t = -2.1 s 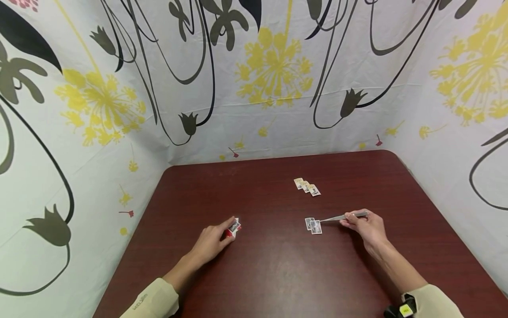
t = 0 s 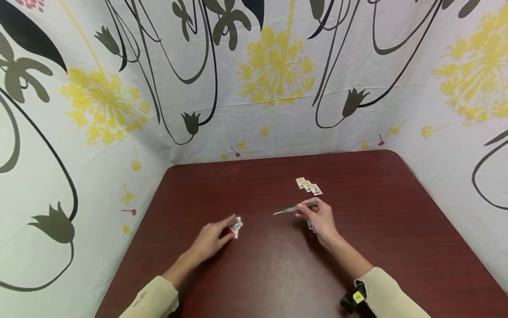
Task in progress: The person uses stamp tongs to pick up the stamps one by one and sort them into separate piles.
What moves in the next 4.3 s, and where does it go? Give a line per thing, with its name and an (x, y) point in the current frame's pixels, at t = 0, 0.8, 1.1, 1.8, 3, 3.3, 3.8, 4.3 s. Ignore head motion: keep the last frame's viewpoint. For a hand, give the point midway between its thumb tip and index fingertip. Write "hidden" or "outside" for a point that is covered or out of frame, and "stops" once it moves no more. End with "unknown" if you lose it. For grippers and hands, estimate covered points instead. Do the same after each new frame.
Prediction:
metal stamp tongs: (294, 209) (262, 212) (260, 213) (259, 213) (262, 211) (261, 211) (262, 210) (269, 205)
gray-blue stamp: (237, 225) (237, 225) (237, 225) (236, 225) (239, 224) (240, 223) (241, 223) (247, 218)
right hand: (303, 205) (270, 209) (267, 210) (265, 211) (268, 207) (268, 207) (269, 206) (276, 202)

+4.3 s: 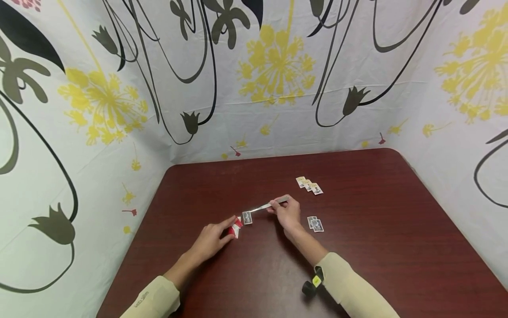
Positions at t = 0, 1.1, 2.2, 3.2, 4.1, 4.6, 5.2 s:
metal stamp tongs: (269, 205) (340, 214) (351, 217) (350, 217) (352, 207) (316, 203) (271, 209)
gray-blue stamp: (247, 217) (311, 226) (323, 230) stops
right hand: (276, 202) (347, 211) (358, 214) (357, 214) (359, 204) (324, 199) (280, 204)

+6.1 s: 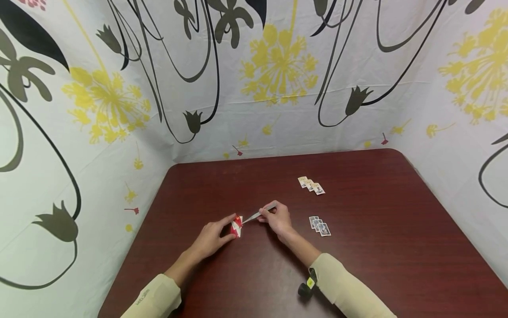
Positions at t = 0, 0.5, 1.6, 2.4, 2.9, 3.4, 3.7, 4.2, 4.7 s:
metal stamp tongs: (260, 214) (260, 214) (265, 206) (265, 210) (265, 209) (270, 203) (268, 197) (262, 188) (256, 186)
red and white stamp: (237, 225) (237, 225) (241, 218) (241, 218) (242, 217) (246, 210) (244, 202) (240, 194) (235, 192)
right hand: (266, 211) (266, 210) (273, 202) (271, 207) (272, 206) (277, 200) (275, 194) (268, 184) (263, 183)

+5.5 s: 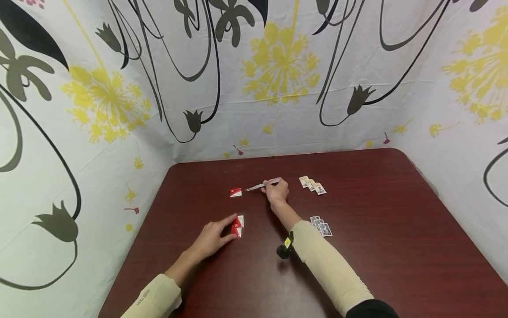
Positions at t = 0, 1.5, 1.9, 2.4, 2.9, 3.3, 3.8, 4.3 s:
metal stamp tongs: (263, 185) (266, 206) (267, 208) (263, 206) (260, 205) (261, 205) (261, 207) (263, 212)
right hand: (270, 182) (274, 202) (274, 203) (270, 202) (266, 202) (267, 202) (267, 204) (270, 208)

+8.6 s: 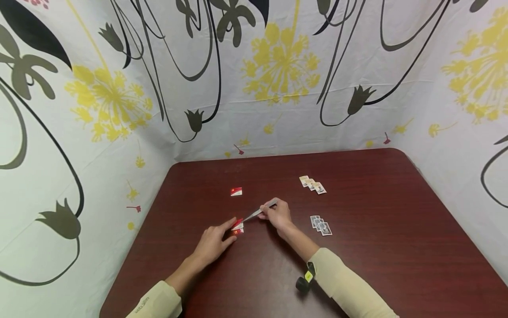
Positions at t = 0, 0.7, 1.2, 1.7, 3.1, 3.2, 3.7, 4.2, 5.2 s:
metal stamp tongs: (260, 211) (261, 209) (268, 207) (271, 204) (267, 189) (266, 190) (263, 188) stops
red and white stamp: (238, 224) (238, 224) (245, 220) (248, 217) (245, 199) (243, 198) (241, 195) stops
red and white stamp: (239, 231) (239, 231) (246, 227) stops
right hand: (267, 207) (267, 206) (275, 203) (279, 200) (275, 187) (274, 187) (272, 185) stops

